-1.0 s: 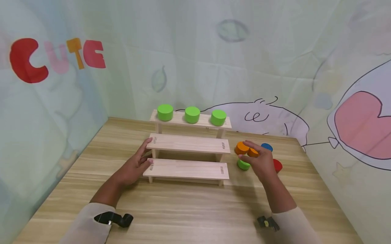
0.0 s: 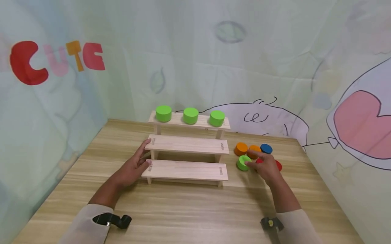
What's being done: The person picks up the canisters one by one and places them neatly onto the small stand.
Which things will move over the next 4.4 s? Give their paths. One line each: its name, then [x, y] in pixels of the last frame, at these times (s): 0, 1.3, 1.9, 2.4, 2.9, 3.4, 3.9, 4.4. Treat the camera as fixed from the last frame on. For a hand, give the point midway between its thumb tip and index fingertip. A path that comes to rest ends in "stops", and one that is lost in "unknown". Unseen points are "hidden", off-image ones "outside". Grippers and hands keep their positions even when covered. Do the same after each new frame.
green round canister: [243, 163] [244, 163] [243, 163] [243, 162] [243, 160] [247, 149] [251, 139] [235, 132]
right hand: [238, 156] [235, 162] [235, 162] [235, 160] [235, 158] [237, 149] [241, 142] [228, 133]

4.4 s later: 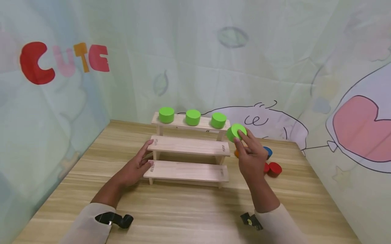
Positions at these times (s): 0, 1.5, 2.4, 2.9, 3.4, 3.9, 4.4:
green round canister: [236, 133] [168, 132] [163, 139] stops
right hand: [230, 135] [163, 133] [156, 139] [155, 139] [162, 140] [182, 144] [201, 153]

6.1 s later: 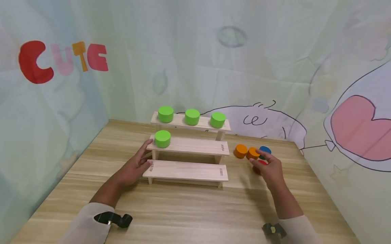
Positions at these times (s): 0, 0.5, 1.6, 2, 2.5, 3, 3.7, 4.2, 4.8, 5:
red round canister: [260, 166] [260, 166] [261, 167] [261, 166] [259, 166] [255, 164] [252, 154] [242, 148] [215, 140] [209, 139]
right hand: [245, 154] [250, 157] [250, 165] [250, 165] [248, 164] [245, 160] [241, 153] [233, 149] [207, 141] [200, 139]

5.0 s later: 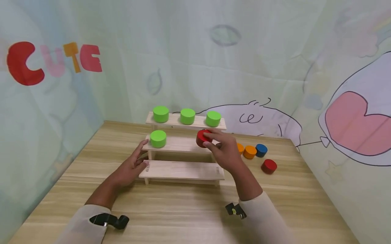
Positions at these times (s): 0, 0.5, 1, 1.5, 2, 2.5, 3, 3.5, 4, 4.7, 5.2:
red round canister: [204, 138] [191, 138] [186, 140] stops
right hand: [196, 138] [183, 138] [178, 140] [176, 141] [178, 140] [188, 139] [203, 141] [219, 147] [240, 150] [257, 153] [262, 158]

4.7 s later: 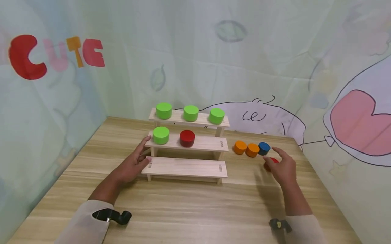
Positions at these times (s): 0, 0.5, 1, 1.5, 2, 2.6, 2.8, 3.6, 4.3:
red round canister: [271, 163] [271, 163] [272, 164] [271, 164] [271, 164] [271, 161] [272, 159] [276, 149] [270, 138]
right hand: [260, 152] [265, 156] [263, 161] [263, 164] [263, 164] [263, 160] [265, 157] [268, 148] [263, 138]

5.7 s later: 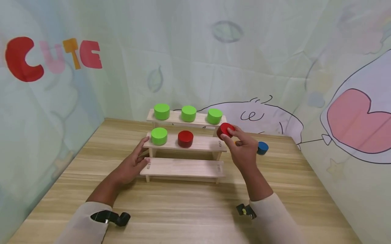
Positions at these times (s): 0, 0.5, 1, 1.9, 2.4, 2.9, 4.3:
red round canister: [225, 131] [215, 138] stops
right hand: [218, 131] [206, 137] [204, 139] [204, 138] [206, 139] [216, 142] [230, 139]

